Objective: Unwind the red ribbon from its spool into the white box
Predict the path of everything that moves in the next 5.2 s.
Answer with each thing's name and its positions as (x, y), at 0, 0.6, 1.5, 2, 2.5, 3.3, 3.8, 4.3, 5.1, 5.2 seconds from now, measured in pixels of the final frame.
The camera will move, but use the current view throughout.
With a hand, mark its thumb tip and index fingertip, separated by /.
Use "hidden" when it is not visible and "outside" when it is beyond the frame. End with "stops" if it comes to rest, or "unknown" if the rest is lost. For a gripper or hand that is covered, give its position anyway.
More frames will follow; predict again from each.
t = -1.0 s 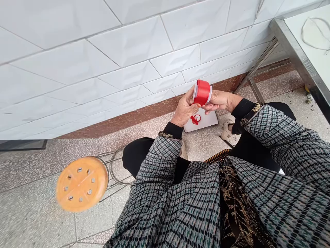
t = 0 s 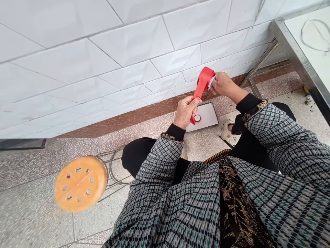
white spool of red ribbon: (201, 91) (203, 89) (202, 86) hidden outside (192, 67) (194, 71) (194, 77) (187, 83) (189, 85)
loose red ribbon strand: (193, 117) (195, 119) (192, 118) (192, 70) hidden (180, 119) (185, 117) (189, 120) stops
left hand: (201, 96)/(199, 104) (204, 100)/(200, 90) (200, 94)/(201, 91) outside unknown

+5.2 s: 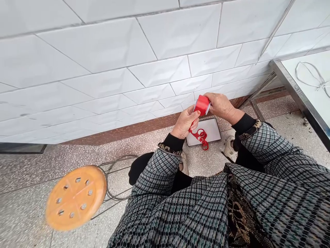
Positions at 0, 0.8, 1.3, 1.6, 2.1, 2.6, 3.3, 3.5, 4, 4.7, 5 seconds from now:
white spool of red ribbon: (202, 105) (203, 109) (203, 110) (204, 111) (203, 108) (209, 98) (207, 112) (205, 109) (195, 102) stops
left hand: (203, 110)/(199, 112) (200, 111)/(193, 122) (201, 112)/(194, 123) (204, 113)/(197, 122) (205, 111)/(197, 118) (208, 113)/(207, 121) (215, 124)/(204, 106) (211, 119)/(202, 111) (200, 106)/(194, 114) (205, 109)/(196, 108) (199, 104)/(193, 117)
right hand: (205, 103)/(202, 100) (206, 112)/(198, 102) (208, 110)/(203, 105) (208, 111)/(200, 105) (207, 106)/(206, 106) (202, 100)/(210, 108) (203, 120)/(210, 123) (196, 114)/(207, 122) (198, 106)/(200, 108) (198, 101)/(203, 107) (200, 105)/(201, 107)

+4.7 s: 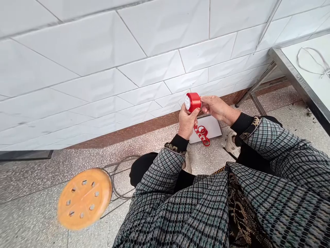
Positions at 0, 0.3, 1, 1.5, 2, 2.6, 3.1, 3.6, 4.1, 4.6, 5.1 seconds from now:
white spool of red ribbon: (193, 103) (191, 101) (199, 100) (202, 98) (200, 101) (198, 102) (200, 104) (205, 92) (204, 98) (200, 101) (204, 94)
left hand: (202, 106)/(193, 105) (194, 100)/(190, 115) (202, 108)/(197, 116) (205, 108)/(204, 118) (205, 108)/(196, 103) (202, 109)/(198, 111) (201, 107)/(194, 119) (203, 105)/(204, 115) (205, 108)/(201, 110) (201, 110)/(198, 112) (203, 106)/(202, 115)
right hand: (194, 97)/(199, 104) (196, 102)/(198, 103) (205, 97)/(200, 96) (199, 103)/(201, 107) (194, 106)/(201, 109) (201, 104)/(199, 102) (205, 101)/(203, 99) (205, 94)/(207, 98) (197, 105)/(202, 110) (200, 105)/(202, 109) (208, 93)/(208, 97)

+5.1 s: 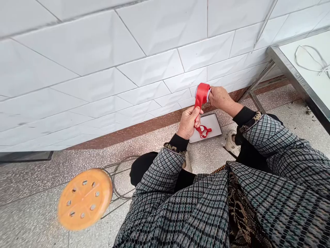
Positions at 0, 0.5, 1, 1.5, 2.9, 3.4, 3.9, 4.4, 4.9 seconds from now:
white spool of red ribbon: (203, 92) (202, 98) (199, 101) (204, 96) (205, 92) (205, 94) (203, 100) (199, 101) (206, 89)
left hand: (202, 105)/(201, 113) (204, 107)/(200, 105) (202, 107)/(199, 103) (204, 107)/(202, 101) (203, 106)/(201, 113) (205, 108)/(204, 114) (207, 112)/(200, 97) (202, 108)/(199, 105) (204, 107)/(202, 113)
right hand: (207, 92)/(207, 96) (195, 104)/(203, 108) (200, 104)/(200, 106) (206, 96)/(204, 101) (209, 94)/(207, 96) (207, 97)/(208, 103) (194, 108)/(204, 112) (202, 101)/(203, 103) (209, 92)/(207, 97)

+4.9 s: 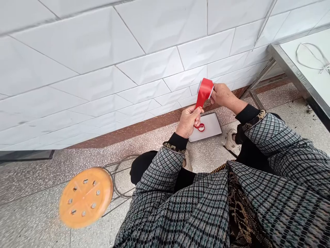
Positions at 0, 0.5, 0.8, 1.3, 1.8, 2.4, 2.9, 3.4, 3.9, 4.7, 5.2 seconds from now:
white spool of red ribbon: (206, 88) (205, 96) (202, 102) (204, 98) (207, 92) (207, 99) (202, 100) (202, 98) (201, 97) (199, 100) (202, 97)
left hand: (204, 106)/(202, 112) (205, 108)/(202, 104) (207, 113)/(201, 98) (205, 107)/(201, 109) (206, 107)/(205, 113) (208, 111)/(202, 100) (204, 109)/(201, 104) (205, 108)/(200, 109) (203, 105)/(201, 102) (202, 107)/(197, 110) (205, 106)/(201, 108)
right hand: (209, 91)/(207, 96) (194, 100)/(206, 106) (194, 108)/(206, 116) (207, 97)/(205, 94) (209, 95)/(207, 97) (198, 105)/(207, 108) (198, 104)/(202, 106) (204, 98)/(203, 103) (203, 99)/(206, 105) (201, 102)/(203, 107) (206, 98)/(206, 104)

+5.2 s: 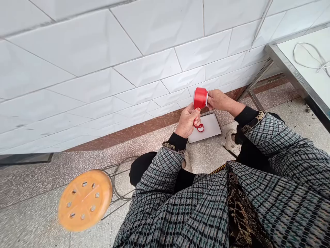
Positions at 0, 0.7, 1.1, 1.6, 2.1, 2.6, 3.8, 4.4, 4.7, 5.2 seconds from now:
left hand: (203, 106)/(199, 108) (204, 111)/(200, 104) (204, 109)/(200, 108) (204, 114)/(202, 100) (199, 108)/(194, 114) (203, 108)/(196, 117) (204, 108)/(197, 98) (204, 108)/(200, 108) (202, 103)/(200, 110) (202, 106)/(200, 114)
right hand: (204, 98)/(205, 105) (195, 110)/(203, 112) (204, 100)/(203, 101) (192, 107)/(203, 115) (202, 100)/(201, 99) (205, 97)/(205, 101) (193, 104)/(203, 108) (205, 100)/(203, 101) (205, 97)/(207, 101) (195, 106)/(203, 109)

